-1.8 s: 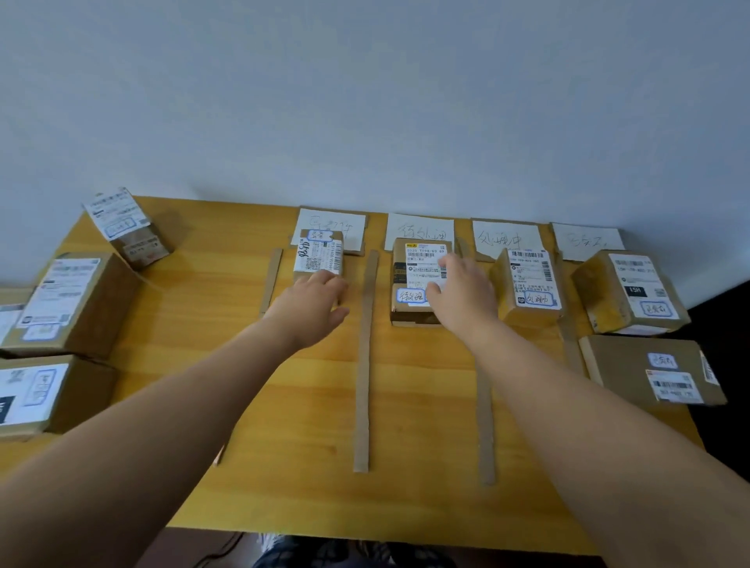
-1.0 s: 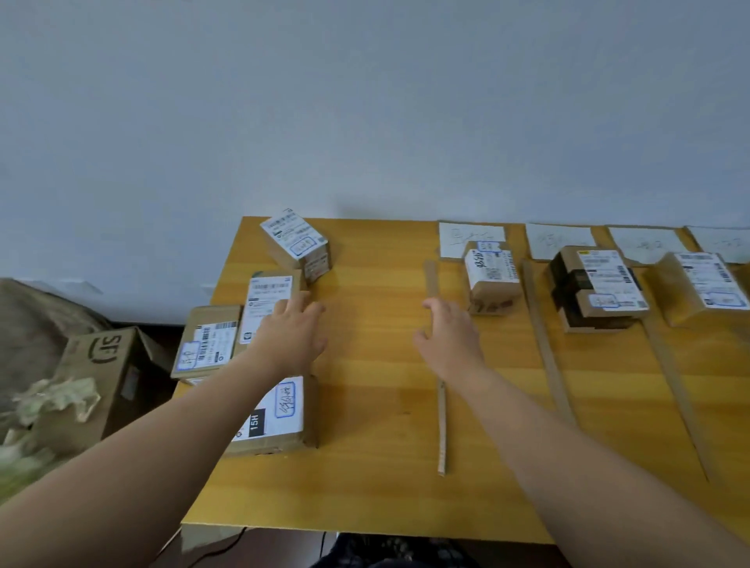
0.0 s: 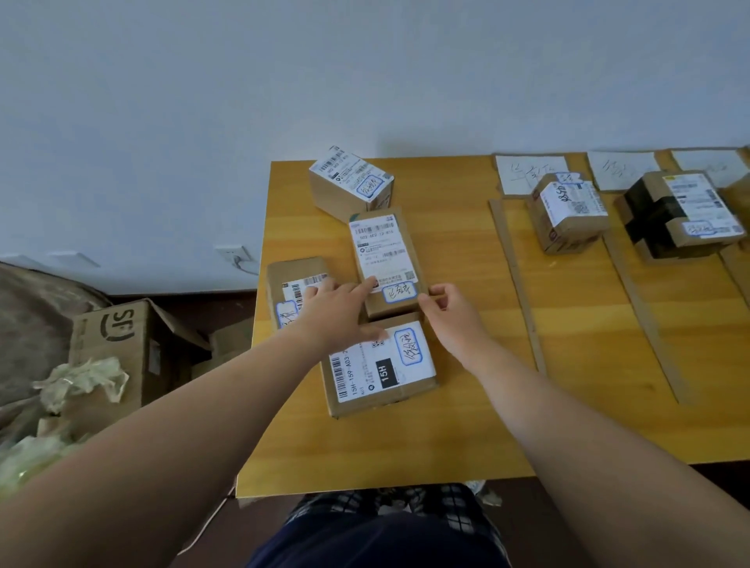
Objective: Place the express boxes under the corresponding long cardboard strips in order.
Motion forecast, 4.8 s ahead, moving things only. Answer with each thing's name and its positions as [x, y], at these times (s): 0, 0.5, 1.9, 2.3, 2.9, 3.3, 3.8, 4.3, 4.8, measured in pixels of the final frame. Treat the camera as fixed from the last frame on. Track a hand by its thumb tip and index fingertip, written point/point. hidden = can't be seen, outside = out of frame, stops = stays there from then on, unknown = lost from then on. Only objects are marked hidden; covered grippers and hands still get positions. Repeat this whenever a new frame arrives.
long cardboard box with red-printed tape: [388, 262] [394, 259] [522, 175] [708, 208] outside outside outside outside outside
left hand: [390, 330]/[373, 271] [376, 286]/[358, 272] [481, 219]/[474, 193] [687, 228]/[639, 218] outside outside outside outside outside
right hand: [421, 294]/[424, 290] [431, 278]/[429, 294] [548, 202]/[545, 212] outside/[713, 244] outside outside outside outside outside

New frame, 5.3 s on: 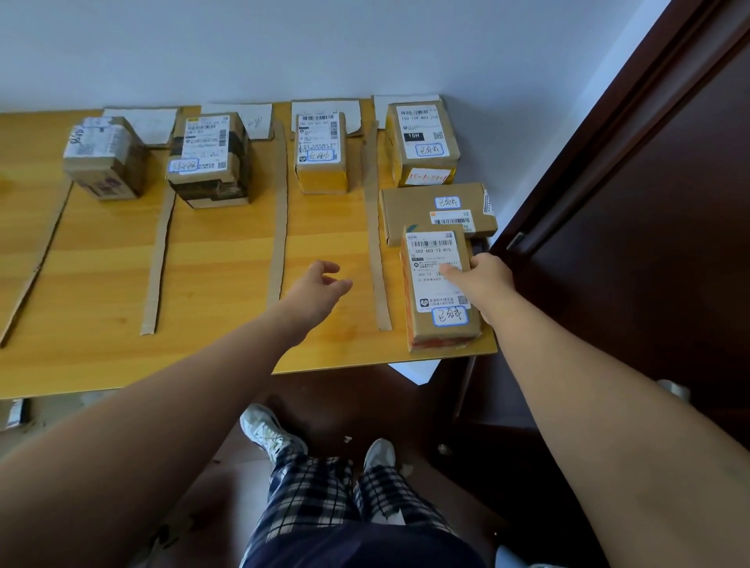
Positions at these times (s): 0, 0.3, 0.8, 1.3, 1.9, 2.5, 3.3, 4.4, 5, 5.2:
left hand: [350, 277]/[339, 268] [343, 267]/[332, 256] [227, 210]/[220, 197] outside outside outside outside outside outside outside
right hand: [441, 266]/[454, 271] [448, 258]/[464, 263] [355, 202]/[367, 194] [104, 185]/[119, 193] outside outside outside outside outside outside

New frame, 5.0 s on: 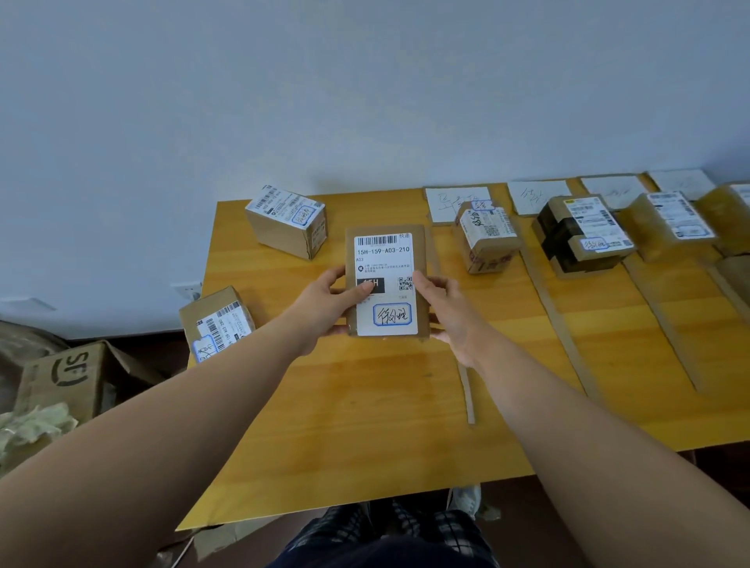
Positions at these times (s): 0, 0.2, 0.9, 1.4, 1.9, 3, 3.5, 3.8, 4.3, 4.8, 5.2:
flat cardboard box with 15H label: [387, 282] [419, 278] [606, 269] [604, 283] [611, 312] [608, 303] [614, 305] stops
small cardboard box with corner sticker: [218, 327] [218, 327] [218, 327] [218, 327] [218, 327] [218, 327] [218, 327] [218, 327] [233, 338] [313, 320] [317, 313]
left hand: [372, 285]/[354, 266] [399, 273]/[387, 265] [566, 260]/[557, 267] [569, 271]/[556, 277] [577, 277]/[564, 281] [569, 270]/[557, 274] [454, 229]/[443, 229] [317, 262]/[302, 252] [254, 315]/[203, 286] [295, 302]/[278, 294] [296, 289]/[296, 275]
right hand: [409, 274]/[419, 281] [438, 268]/[449, 267] [650, 250]/[638, 258] [652, 265]/[634, 270] [656, 294]/[644, 297] [649, 268]/[659, 259] [555, 230]/[552, 213] [424, 246]/[425, 234] [329, 294]/[329, 283] [309, 306]/[331, 287] [318, 289]/[345, 277]

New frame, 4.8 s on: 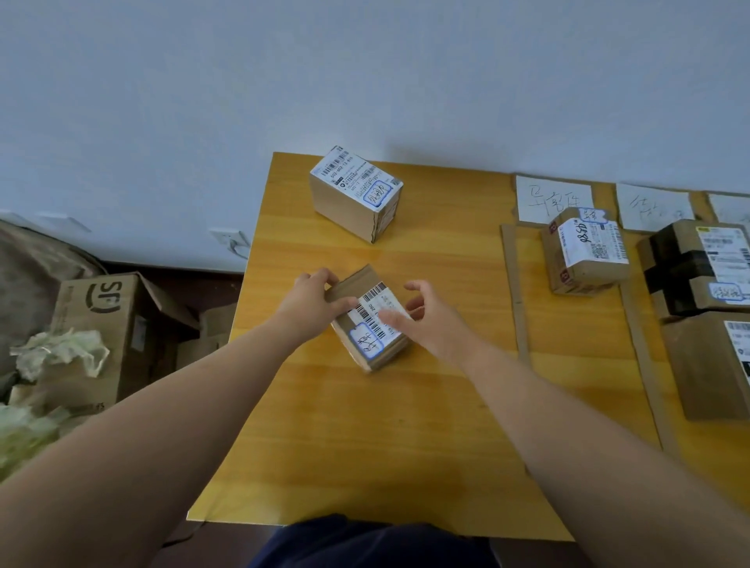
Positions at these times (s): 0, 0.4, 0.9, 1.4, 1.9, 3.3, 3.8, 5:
small cardboard box with corner sticker: [370, 319] [378, 313] [455, 242] [479, 224] [550, 273] [601, 326] stops
left hand: [357, 298]/[336, 282] [363, 286]/[362, 267] [419, 230]/[410, 198] [438, 214]/[433, 174] [523, 258]/[517, 231] [544, 296]/[539, 296] [523, 277]/[528, 278] [329, 216]/[334, 215]
right hand: [377, 313]/[399, 287] [392, 296]/[416, 277] [491, 248]/[465, 242] [521, 231]/[488, 226] [598, 264]/[584, 252] [623, 311]/[633, 292] [640, 284]/[657, 260] [365, 221]/[408, 173]

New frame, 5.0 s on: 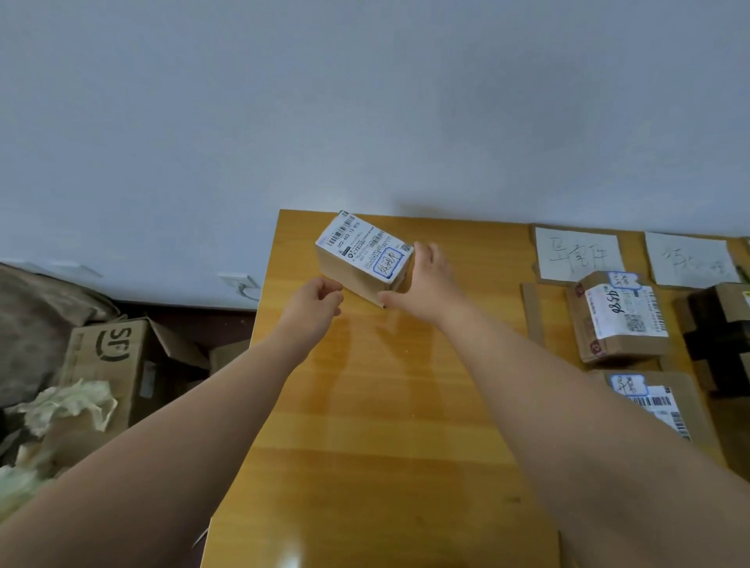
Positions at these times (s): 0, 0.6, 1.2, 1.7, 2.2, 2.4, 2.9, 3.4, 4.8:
narrow cardboard box with full-face label: [364, 258] [375, 273] [716, 151] outside outside outside outside outside outside
left hand: [336, 291]/[342, 287] [364, 293]/[355, 292] outside/[652, 120] outside outside outside/[682, 286] outside/[742, 281] outside outside
right hand: [375, 295]/[420, 238] [393, 309]/[416, 268] [714, 332]/outside outside outside outside outside outside outside

